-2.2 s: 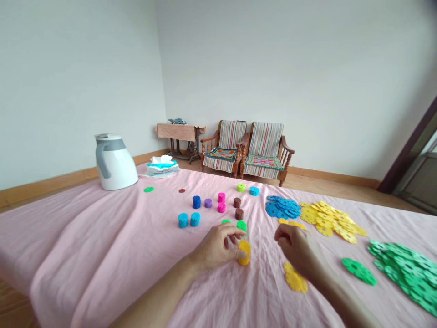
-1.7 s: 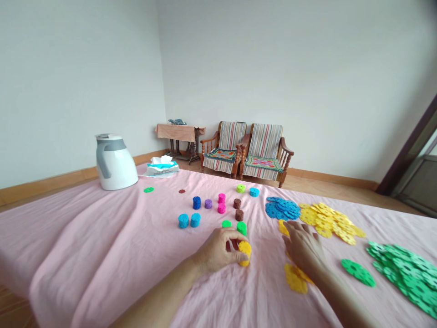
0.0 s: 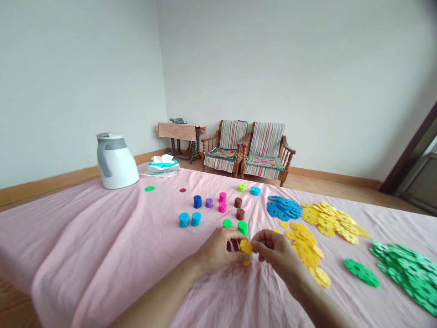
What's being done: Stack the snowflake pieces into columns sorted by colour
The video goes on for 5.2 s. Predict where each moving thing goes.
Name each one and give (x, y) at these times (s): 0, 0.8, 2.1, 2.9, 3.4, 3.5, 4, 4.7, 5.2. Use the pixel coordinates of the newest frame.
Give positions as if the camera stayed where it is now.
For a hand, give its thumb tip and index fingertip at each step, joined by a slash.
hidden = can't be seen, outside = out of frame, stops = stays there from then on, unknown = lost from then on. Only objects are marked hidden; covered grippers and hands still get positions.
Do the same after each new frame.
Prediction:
yellow snowflake piece: (277, 231) (277, 232) (260, 236) (246, 245) (246, 245) (246, 245) (246, 245) hidden hidden
yellow snowflake piece: hidden hidden hidden hidden hidden hidden (285, 245) (247, 244) (245, 245)
right hand: (251, 242)/(253, 247) (279, 235)/(276, 232) (261, 232)/(265, 238) (253, 235)/(256, 244) (288, 242)/(285, 240) (289, 247)/(287, 244) (282, 243)/(284, 246) (247, 237)/(252, 244) (247, 238)/(251, 244)

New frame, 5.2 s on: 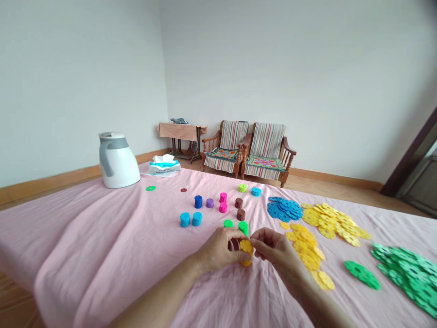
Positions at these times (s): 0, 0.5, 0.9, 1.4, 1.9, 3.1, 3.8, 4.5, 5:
yellow snowflake piece: hidden hidden hidden hidden hidden (293, 241) (289, 242) (248, 244) (248, 245)
left hand: (256, 259)/(251, 251) (249, 257)/(249, 238) (247, 251)/(246, 240) (248, 251)/(246, 243) (248, 252)/(247, 245) (252, 261)/(251, 242) (252, 261)/(252, 247) (256, 260)/(252, 250) (251, 258)/(252, 246)
right hand: (248, 238)/(252, 245) (255, 241)/(257, 248) (266, 257)/(262, 262) (264, 260)/(261, 267) (261, 260)/(257, 267) (292, 239)/(293, 241) (289, 239)/(290, 240) (250, 236)/(253, 243) (279, 230)/(281, 224)

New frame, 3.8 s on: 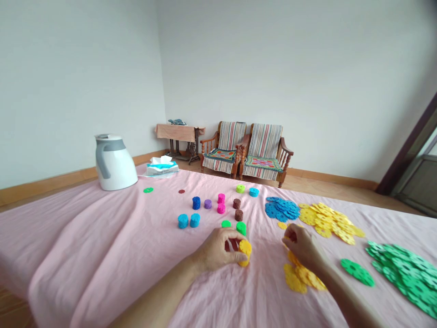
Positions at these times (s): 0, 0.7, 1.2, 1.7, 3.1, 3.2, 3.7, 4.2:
yellow snowflake piece: (287, 242) (245, 245) (245, 246) (245, 246) (245, 246) hidden hidden hidden
yellow snowflake piece: (282, 225) (282, 225) (283, 226) (284, 226) (257, 237) (248, 241) (245, 248) (246, 245)
right hand: (286, 239)/(287, 240) (247, 237)/(250, 243) (277, 230)/(278, 224) (287, 232)/(291, 228) (259, 230)/(262, 236) (251, 233)/(255, 239) (248, 240)/(250, 241) (246, 251)/(245, 237)

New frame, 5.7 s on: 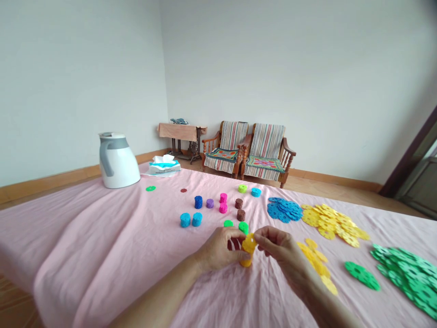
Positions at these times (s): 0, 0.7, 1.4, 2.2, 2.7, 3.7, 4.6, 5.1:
yellow snowflake piece: hidden hidden (282, 248) (250, 243) (248, 244) (248, 244) hidden hidden
yellow snowflake piece: hidden hidden hidden hidden hidden (283, 235) (248, 243) (248, 244)
right hand: (253, 235)/(256, 243) (255, 233)/(256, 242) (285, 251)/(281, 247) (251, 235)/(252, 239) (252, 231)/(250, 237) (284, 233)/(285, 235) (250, 234)/(254, 242) (258, 240)/(257, 243)

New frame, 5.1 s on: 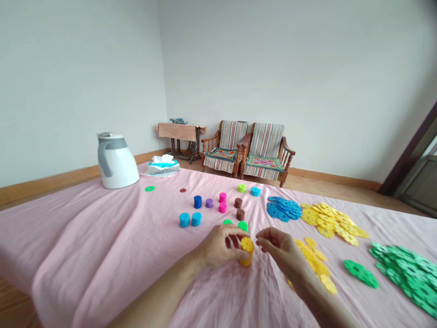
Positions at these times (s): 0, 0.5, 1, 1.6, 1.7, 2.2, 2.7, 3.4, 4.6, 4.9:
left hand: (253, 260)/(252, 242) (253, 254)/(251, 242) (244, 262)/(248, 249) (244, 263)/(244, 260) (246, 263)/(245, 258) (249, 259)/(246, 256) (243, 266)/(246, 258) (248, 263)/(246, 258) (243, 258)/(238, 252) (245, 263)/(245, 255)
right hand: (257, 240)/(257, 242) (257, 262)/(248, 261) (254, 263)/(247, 260) (253, 261)/(246, 260) (253, 262)/(246, 260) (251, 261)/(245, 259) (252, 264)/(247, 262) (252, 261)/(246, 259) (261, 264)/(249, 259) (255, 264)/(248, 263)

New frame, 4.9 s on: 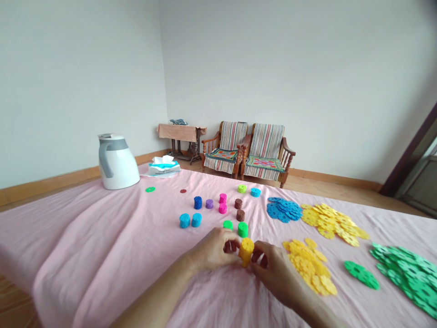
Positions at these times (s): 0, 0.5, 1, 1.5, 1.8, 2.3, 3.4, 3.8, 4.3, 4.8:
left hand: (245, 263)/(245, 256) (244, 267)/(243, 258) (242, 266)/(239, 259) (238, 259)/(233, 256) (229, 255)/(231, 249) (236, 290)/(245, 305) (241, 261)/(246, 253) (239, 262)/(240, 234) (237, 263)/(237, 232) (235, 263)/(240, 236)
right hand: (255, 265)/(248, 264) (254, 268)/(249, 264) (252, 264)/(248, 263) (249, 259)/(246, 260) (260, 259)/(251, 256) (263, 254)/(256, 256) (295, 245)/(291, 235) (275, 262)/(261, 248) (270, 270)/(253, 267) (268, 270)/(252, 267)

